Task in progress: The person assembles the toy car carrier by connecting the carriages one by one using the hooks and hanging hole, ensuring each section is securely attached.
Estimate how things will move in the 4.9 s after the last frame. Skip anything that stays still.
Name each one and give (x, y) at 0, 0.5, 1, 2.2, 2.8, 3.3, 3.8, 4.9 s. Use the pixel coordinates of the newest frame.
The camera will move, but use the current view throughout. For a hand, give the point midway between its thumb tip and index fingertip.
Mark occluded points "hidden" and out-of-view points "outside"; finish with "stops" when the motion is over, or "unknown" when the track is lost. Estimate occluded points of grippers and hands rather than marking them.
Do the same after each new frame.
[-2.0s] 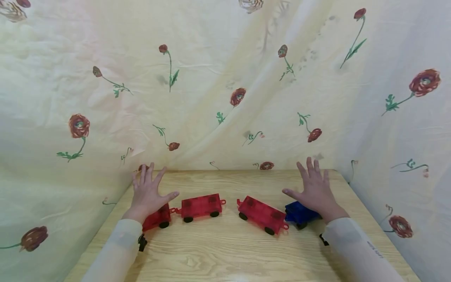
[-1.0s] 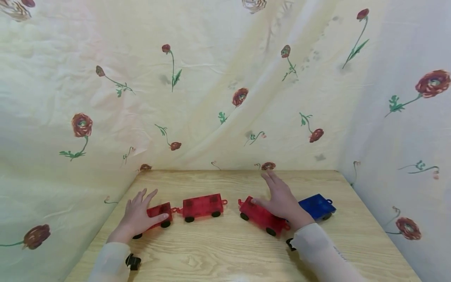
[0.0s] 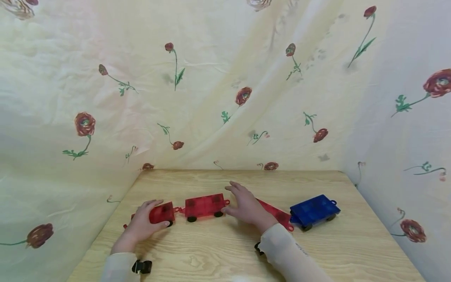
left hand: (173, 211) (173, 213) (172, 214) (175, 212) (176, 213) (177, 213) (176, 216) (197, 208)
right hand: (230, 198) (223, 209) (224, 212) (223, 213) (223, 213) (223, 212) (223, 212) (238, 209)

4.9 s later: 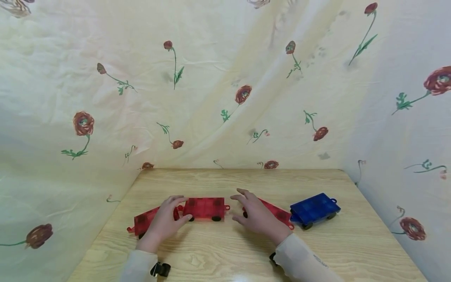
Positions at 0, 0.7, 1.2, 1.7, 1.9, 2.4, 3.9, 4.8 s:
red toy carriage: (154, 219) (154, 219) (152, 223) (148, 227) (149, 227) (150, 227) (155, 228) (153, 227)
red toy carriage: (204, 208) (204, 209) (202, 214) (200, 220) (200, 221) (202, 222) (206, 221) (206, 223)
red toy carriage: (269, 214) (266, 214) (266, 214) (263, 219) (261, 220) (261, 221) (260, 226) (259, 227)
left hand: (197, 208) (220, 215) (218, 220) (216, 223) (216, 224) (216, 225) (220, 225) (220, 227)
right hand: (239, 208) (270, 214) (278, 221) (276, 226) (275, 228) (274, 229) (273, 233) (272, 235)

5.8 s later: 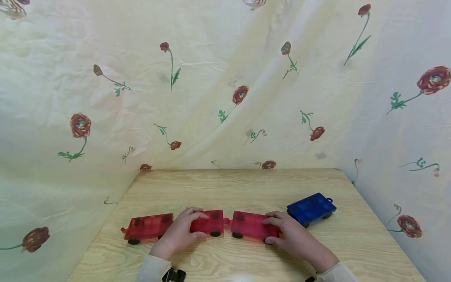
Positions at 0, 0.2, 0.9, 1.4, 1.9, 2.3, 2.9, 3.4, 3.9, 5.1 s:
red toy carriage: (256, 226) (256, 226) (255, 227) (255, 227) (255, 227) (255, 227) (252, 224) (247, 220) (247, 220) (259, 216)
blue toy carriage: (311, 208) (311, 208) (311, 208) (311, 208) (311, 208) (311, 210) (310, 215) stops
left hand: (215, 225) (215, 226) (224, 219) (243, 216) (260, 219) (269, 225) (266, 228) (262, 224) (261, 224) (272, 220)
right hand: (270, 232) (270, 232) (281, 225) (300, 217) (312, 219) (314, 219) stops

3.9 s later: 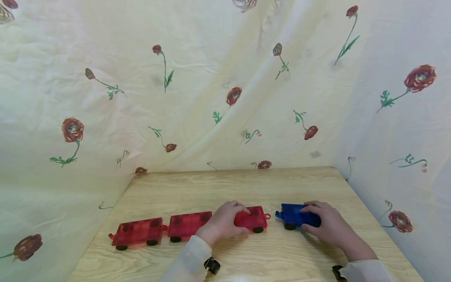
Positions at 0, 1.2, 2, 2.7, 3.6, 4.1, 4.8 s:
red toy carriage: (138, 232) (149, 230) stops
red toy carriage: (190, 225) (201, 223) stops
red toy carriage: (243, 219) (255, 215) stops
left hand: (257, 223) (268, 219) (268, 218) (268, 220) (221, 218) (204, 222) (200, 221)

